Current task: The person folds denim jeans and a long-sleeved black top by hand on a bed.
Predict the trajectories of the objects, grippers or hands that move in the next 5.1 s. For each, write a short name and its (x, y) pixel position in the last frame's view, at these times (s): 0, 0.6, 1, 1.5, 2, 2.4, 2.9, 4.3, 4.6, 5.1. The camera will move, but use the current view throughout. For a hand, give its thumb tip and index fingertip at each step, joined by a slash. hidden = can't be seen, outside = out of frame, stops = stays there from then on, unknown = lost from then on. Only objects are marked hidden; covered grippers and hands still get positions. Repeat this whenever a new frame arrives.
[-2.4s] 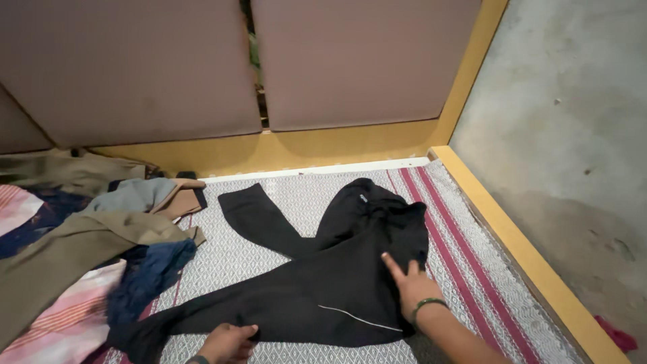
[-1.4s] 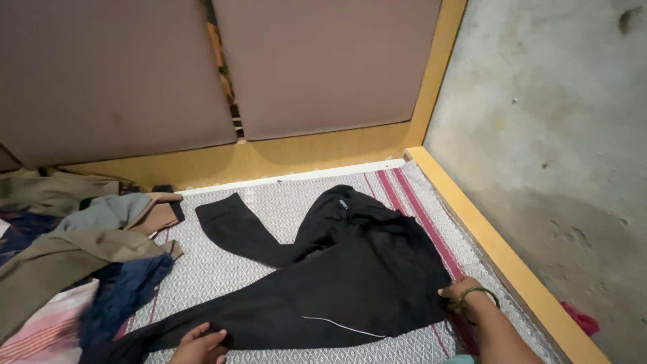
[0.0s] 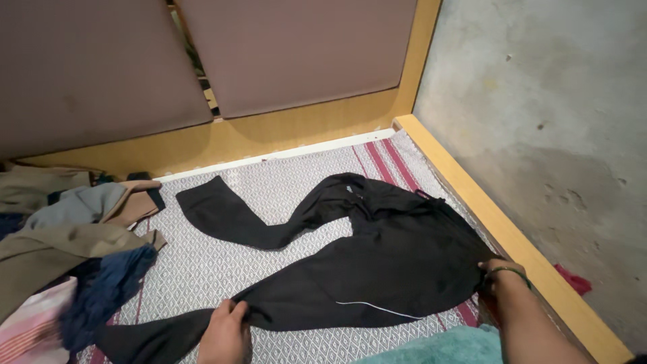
black track pants with white logo: (354, 265) (367, 268) (360, 277) (362, 253) (356, 247) (348, 262) (347, 261) (357, 270) (361, 260) (377, 236)
left hand: (246, 322)/(247, 303) (237, 329)/(240, 327) (194, 342)/(194, 319) (172, 339)/(175, 332) (121, 311)/(100, 302) (134, 335)/(107, 336) (117, 340)/(110, 342) (211, 294)/(210, 280) (348, 224)/(341, 223) (367, 201)/(362, 181)
right hand: (476, 264)/(486, 273) (499, 257)/(511, 248) (397, 261)/(388, 246) (336, 280)/(329, 269) (335, 281)/(326, 246) (310, 342)/(307, 321) (321, 346)/(309, 333) (417, 240)/(421, 231) (443, 219)/(455, 196) (451, 205)/(454, 194)

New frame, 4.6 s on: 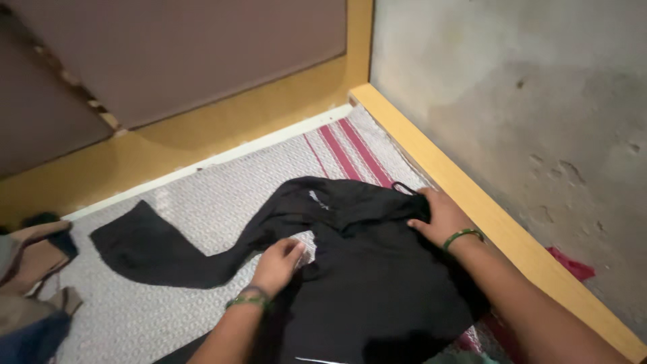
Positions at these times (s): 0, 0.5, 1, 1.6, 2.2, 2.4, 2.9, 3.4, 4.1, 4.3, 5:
black track pants with white logo: (323, 288) (336, 259) (327, 245) (325, 252) (314, 261) (311, 265) (315, 259) (316, 254) (325, 266) (326, 265) (325, 272)
left hand: (300, 249)/(294, 247) (318, 217)/(308, 194) (373, 291)/(348, 248) (376, 290)/(352, 248) (379, 287)/(350, 252) (375, 287)/(348, 253) (378, 294)/(347, 256) (384, 296)/(351, 245) (408, 308)/(395, 263) (374, 325)/(354, 281) (295, 349)/(268, 304)
right hand: (412, 223)/(422, 192) (418, 205)/(420, 190) (368, 300)/(360, 264) (375, 272)/(371, 233) (348, 252)/(333, 237) (333, 247)/(312, 238) (330, 246)/(317, 233) (391, 247)/(391, 213) (415, 277)/(412, 239) (419, 275)/(416, 238) (334, 240)/(327, 234)

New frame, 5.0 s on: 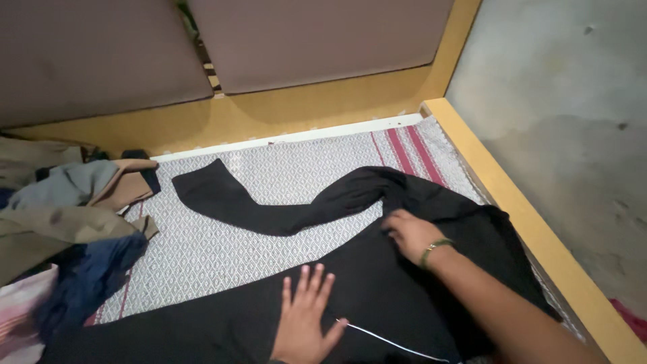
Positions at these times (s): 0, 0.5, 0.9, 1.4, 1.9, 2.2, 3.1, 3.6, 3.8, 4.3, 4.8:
black track pants with white logo: (369, 263) (372, 272) (387, 257) (382, 266) (378, 264) (380, 261) (379, 260) (377, 260) (377, 260) (376, 251) (391, 230)
left hand: (338, 322)/(321, 275) (355, 329)/(332, 275) (356, 328)/(332, 277) outside/(118, 341) (246, 361)/(253, 313) outside/(259, 317) (161, 347)/(151, 302) (130, 315)/(136, 291) (159, 290)/(163, 272) (267, 216)/(270, 203) (187, 209)/(186, 195)
right hand: (394, 233)/(388, 227) (360, 228)/(362, 226) (326, 289)/(318, 259) (316, 301)/(309, 260) (316, 302)/(309, 261) (316, 300)/(310, 259) (315, 298)/(309, 256) (312, 306)/(308, 261) (318, 300)/(310, 267) (420, 220)/(418, 199) (472, 155)/(471, 147)

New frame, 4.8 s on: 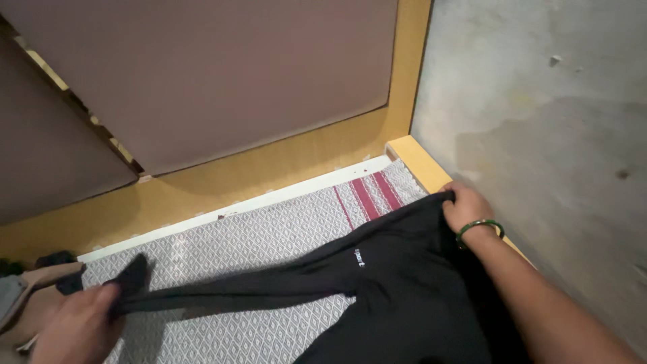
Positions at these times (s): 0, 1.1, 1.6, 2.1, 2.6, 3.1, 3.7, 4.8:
black track pants with white logo: (374, 298) (348, 295) (347, 294) (360, 294) (349, 295) (339, 290) (340, 292) (336, 295)
left hand: (119, 322)/(118, 303) (250, 254)/(243, 247) (342, 275)/(328, 241) (345, 276)/(337, 277) (197, 327)/(197, 330) (109, 301)/(120, 297) (57, 339)/(52, 328) outside/(29, 351)
right hand: (448, 201)/(444, 191) (431, 202)/(439, 190) (384, 245)/(380, 212) (348, 250)/(345, 227) (327, 274)/(324, 240) (327, 271)/(324, 237) (332, 278)/(326, 242) (333, 279)/(328, 244)

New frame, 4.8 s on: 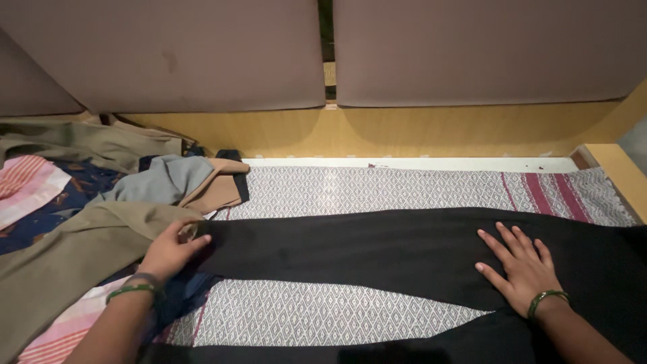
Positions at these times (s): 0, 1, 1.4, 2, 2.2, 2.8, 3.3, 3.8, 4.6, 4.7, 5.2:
black track pants with white logo: (465, 283) (476, 287) (470, 281) (474, 289) (470, 285) (474, 280) (497, 287) (499, 293) (507, 286) (513, 294) (537, 326)
left hand: (202, 244)/(193, 224) (477, 299)/(470, 256) (282, 241)/(262, 212) (466, 276)/(457, 237) (362, 244)/(350, 211) (383, 238)/(367, 205) (433, 256)/(417, 209) (436, 256)/(421, 210) (420, 230)/(402, 192) (411, 229)/(405, 189) (420, 252)/(421, 242)
right hand: (479, 268)/(482, 231) (479, 269)/(480, 231) (480, 266)/(483, 229) (479, 267)/(482, 231) (480, 265)/(483, 229) (480, 265)/(482, 226) (457, 267)/(460, 228) (577, 244)/(583, 216) (625, 243)/(635, 236) (641, 264)/outside outside

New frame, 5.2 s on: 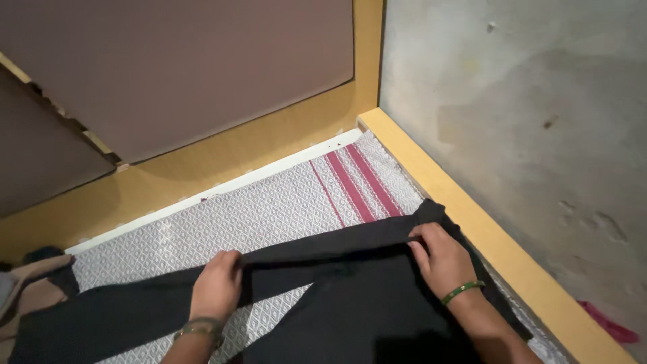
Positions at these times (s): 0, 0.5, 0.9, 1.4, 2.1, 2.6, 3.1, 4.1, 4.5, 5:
black track pants with white logo: (329, 288) (327, 353) outside outside (342, 358) (352, 346) (346, 343) outside outside outside
left hand: (239, 270)/(239, 260) outside outside outside (352, 304)/(332, 300) (334, 279)/(323, 270) (386, 318)/(381, 288) outside outside outside
right hand: (413, 244)/(415, 237) (494, 360)/(485, 346) outside/(510, 356) outside/(500, 361) (414, 333)/(420, 281) (418, 331)/(428, 285) (398, 327)/(409, 283) (403, 322)/(398, 278) outside outside

